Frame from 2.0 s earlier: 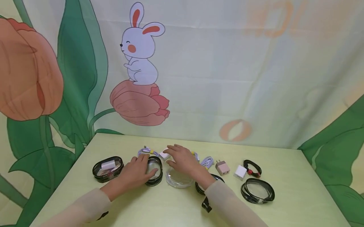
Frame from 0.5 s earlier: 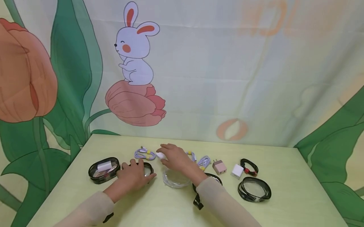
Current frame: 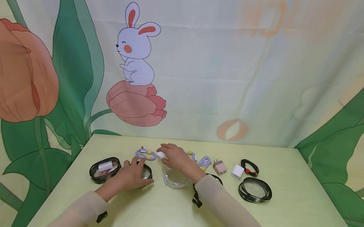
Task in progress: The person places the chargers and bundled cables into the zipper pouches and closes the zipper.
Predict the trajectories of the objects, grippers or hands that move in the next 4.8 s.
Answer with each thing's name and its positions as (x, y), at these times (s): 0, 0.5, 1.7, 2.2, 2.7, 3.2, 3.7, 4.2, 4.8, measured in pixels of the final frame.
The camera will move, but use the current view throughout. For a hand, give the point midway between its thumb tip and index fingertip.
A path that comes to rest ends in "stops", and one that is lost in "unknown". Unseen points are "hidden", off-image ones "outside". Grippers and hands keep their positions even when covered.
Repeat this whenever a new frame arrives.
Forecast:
right hand: (158, 150) (151, 146) (146, 149) (146, 149) (146, 148) (147, 145) (148, 143) (149, 146) (148, 155)

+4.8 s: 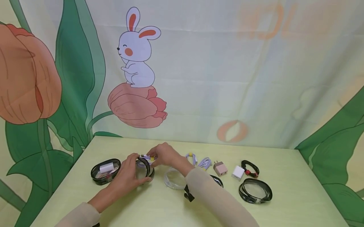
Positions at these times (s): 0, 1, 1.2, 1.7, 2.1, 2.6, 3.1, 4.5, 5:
bundled lavender cable with yellow ties: (147, 159) (144, 168) (143, 169) (143, 170) stops
white charger: hidden (166, 154) (166, 154) (166, 154) (166, 154) (166, 154) (164, 155) (162, 153) (158, 156)
right hand: (149, 156) (147, 162) (147, 160) (147, 157) (157, 144) (163, 148) (162, 151) (160, 149) (157, 152)

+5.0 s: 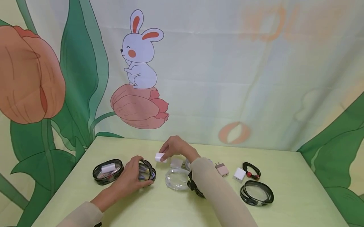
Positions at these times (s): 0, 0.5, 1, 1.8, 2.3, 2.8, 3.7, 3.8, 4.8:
white charger: (160, 157) (153, 162) (145, 169) (144, 172) (146, 174) (147, 172) hidden hidden hidden
left hand: (148, 163) (148, 163) (147, 164) (147, 166) (142, 169) (146, 167) (147, 163) stops
right hand: (159, 153) (154, 157) (149, 161) (149, 159) (153, 153) (154, 156) (155, 168) (155, 167) (153, 160)

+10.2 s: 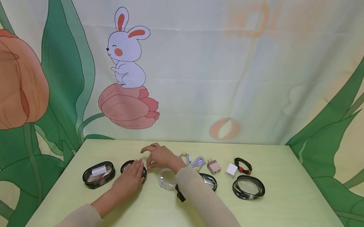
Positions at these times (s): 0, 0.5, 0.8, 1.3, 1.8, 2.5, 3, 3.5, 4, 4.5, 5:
left hand: (143, 164) (140, 161) (139, 163) (139, 165) (139, 161) (144, 163) (165, 167) (168, 169) stops
right hand: (148, 163) (146, 165) (144, 166) (150, 159) (152, 156) (161, 155) (173, 154) (180, 153) stops

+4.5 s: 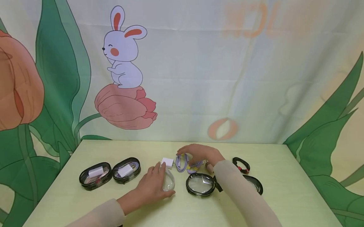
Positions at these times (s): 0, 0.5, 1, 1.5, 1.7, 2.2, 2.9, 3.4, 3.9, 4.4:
bundled lavender cable with yellow ties: (181, 162) (181, 162) (181, 161) (179, 160) (179, 160) (179, 159) (180, 157) (181, 154) (179, 155) (173, 159)
right hand: (180, 155) (178, 155) (177, 155) (175, 154) (175, 155) (175, 156) (178, 152) (179, 150) (176, 151) (172, 155)

